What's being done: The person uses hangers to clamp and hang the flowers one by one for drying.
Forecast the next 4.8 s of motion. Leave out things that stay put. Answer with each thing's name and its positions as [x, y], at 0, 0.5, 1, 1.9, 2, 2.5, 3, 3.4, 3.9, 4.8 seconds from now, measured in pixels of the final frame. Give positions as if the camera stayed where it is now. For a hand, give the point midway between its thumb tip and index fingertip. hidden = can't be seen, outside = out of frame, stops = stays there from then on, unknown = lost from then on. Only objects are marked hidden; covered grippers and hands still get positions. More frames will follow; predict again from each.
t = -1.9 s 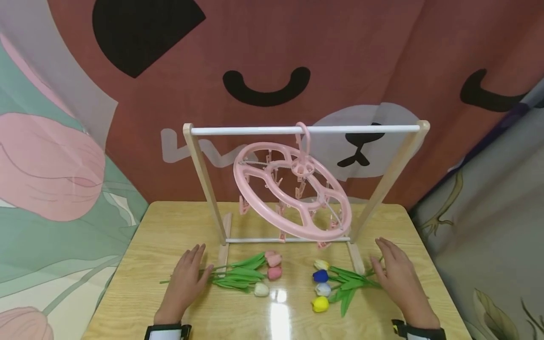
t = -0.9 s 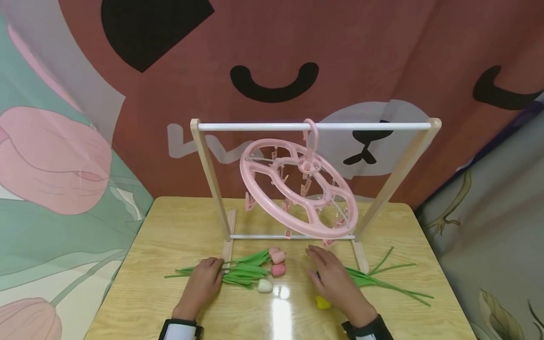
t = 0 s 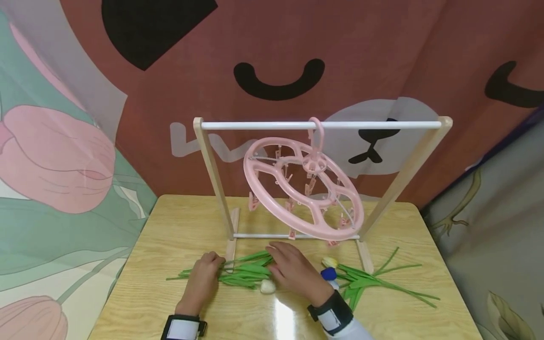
light pink tulip: [238, 260] [237, 252] [240, 248] [236, 236] [236, 235] [235, 235] [235, 233] [245, 231] [250, 231] [260, 230]
left hand: [218, 266] [219, 255] [226, 250] [240, 247] [247, 247] [257, 246] [250, 243] [254, 244] [260, 243] [269, 241]
right hand: [269, 258] [263, 249] [271, 252] [270, 250] [269, 251] [268, 253] [287, 243] [290, 232] [282, 233] [276, 229]

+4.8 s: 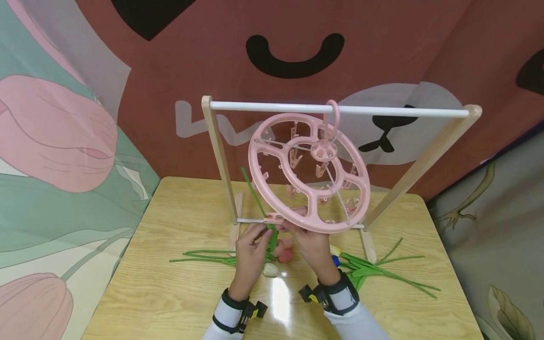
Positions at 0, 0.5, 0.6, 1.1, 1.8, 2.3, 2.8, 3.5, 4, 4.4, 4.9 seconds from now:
light pink tulip: [266, 218] [267, 219] [267, 219] [266, 220] [254, 216] [254, 216] [255, 214] [252, 206] [250, 200] [245, 190] [245, 190]
left hand: [275, 229] [275, 229] [274, 229] [276, 229] [266, 224] [267, 224] [265, 225] [263, 218] [257, 217] [243, 229] [223, 252]
right hand: [284, 218] [285, 219] [284, 219] [282, 220] [316, 248] [351, 208] [363, 221] [354, 228] [363, 238] [350, 241] [334, 241]

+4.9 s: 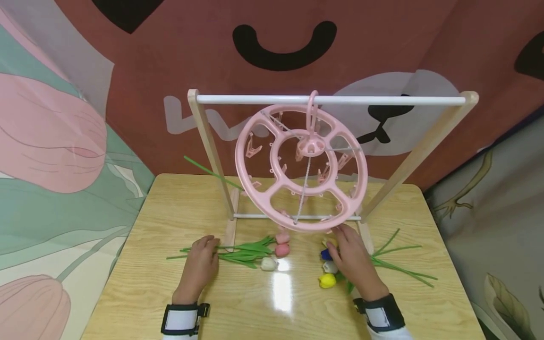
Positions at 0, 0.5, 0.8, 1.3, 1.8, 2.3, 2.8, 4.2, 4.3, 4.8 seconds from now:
light pink tulip: [240, 247] [240, 247] [241, 247] [253, 246] [262, 247] [256, 239] [255, 233] [259, 230] stops
left hand: [220, 248] [217, 251] [219, 250] [234, 249] [241, 245] [255, 247] [271, 242] [273, 243] [273, 242] [274, 238]
right hand: [332, 235] [317, 237] [305, 238] [288, 246] [295, 253] [290, 251] [284, 249] [284, 224] [285, 225] [287, 230]

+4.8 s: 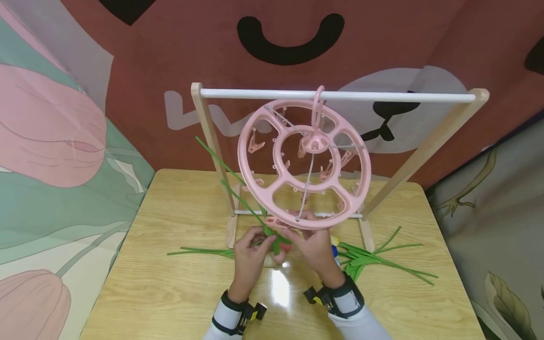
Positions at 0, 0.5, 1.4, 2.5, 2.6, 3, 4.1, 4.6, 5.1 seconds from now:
pink round clip hanger: [305, 161] [306, 160] [302, 159] [308, 161] [313, 161] [316, 163] [313, 159] stops
light pink tulip: [264, 225] [266, 222] [258, 218] [256, 217] [256, 216] [253, 211] [265, 214] stops
left hand: [276, 235] [278, 233] [274, 229] [270, 228] [269, 228] [267, 224] [241, 233] [228, 251] [227, 251]
right hand: [289, 228] [288, 224] [286, 237] [360, 203] [362, 208] [361, 218] [362, 233] [349, 240] [328, 247]

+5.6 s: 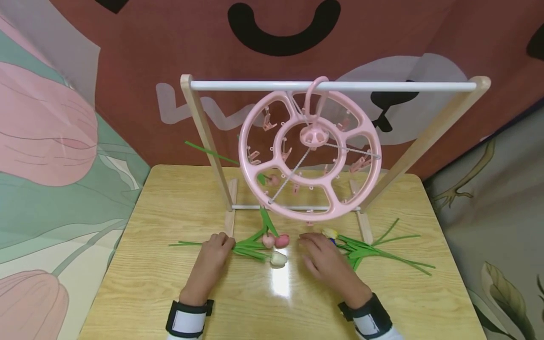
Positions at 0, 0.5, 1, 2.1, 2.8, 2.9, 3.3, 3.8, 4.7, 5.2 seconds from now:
cream white tulip: [237, 248] [257, 249] [256, 239] [267, 229] [274, 227] [275, 227] [277, 228] [279, 227] [278, 226] [284, 227]
left hand: [232, 249] [256, 247] [263, 250] [282, 238] [286, 233] [286, 233] [287, 233] [291, 234] [288, 233] [285, 232]
right hand: [303, 247] [284, 253] [292, 255] [315, 225] [307, 224] [306, 225] [302, 222] [299, 220] [302, 231] [334, 233]

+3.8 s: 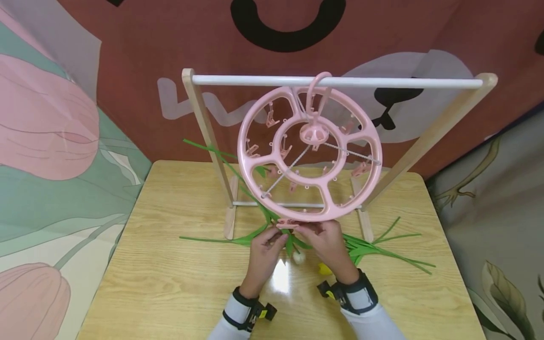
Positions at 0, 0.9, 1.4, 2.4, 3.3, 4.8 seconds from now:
cream white tulip: [279, 225] [278, 224] [285, 224] [307, 218] stops
deep pink tulip: [238, 241] [238, 241] [238, 241] [238, 241] [265, 248] [295, 236]
left hand: [291, 231] [288, 230] [286, 229] [219, 240] [245, 248] [304, 246]
right hand: [299, 217] [303, 228] [335, 231] [363, 232] [333, 244] [322, 254]

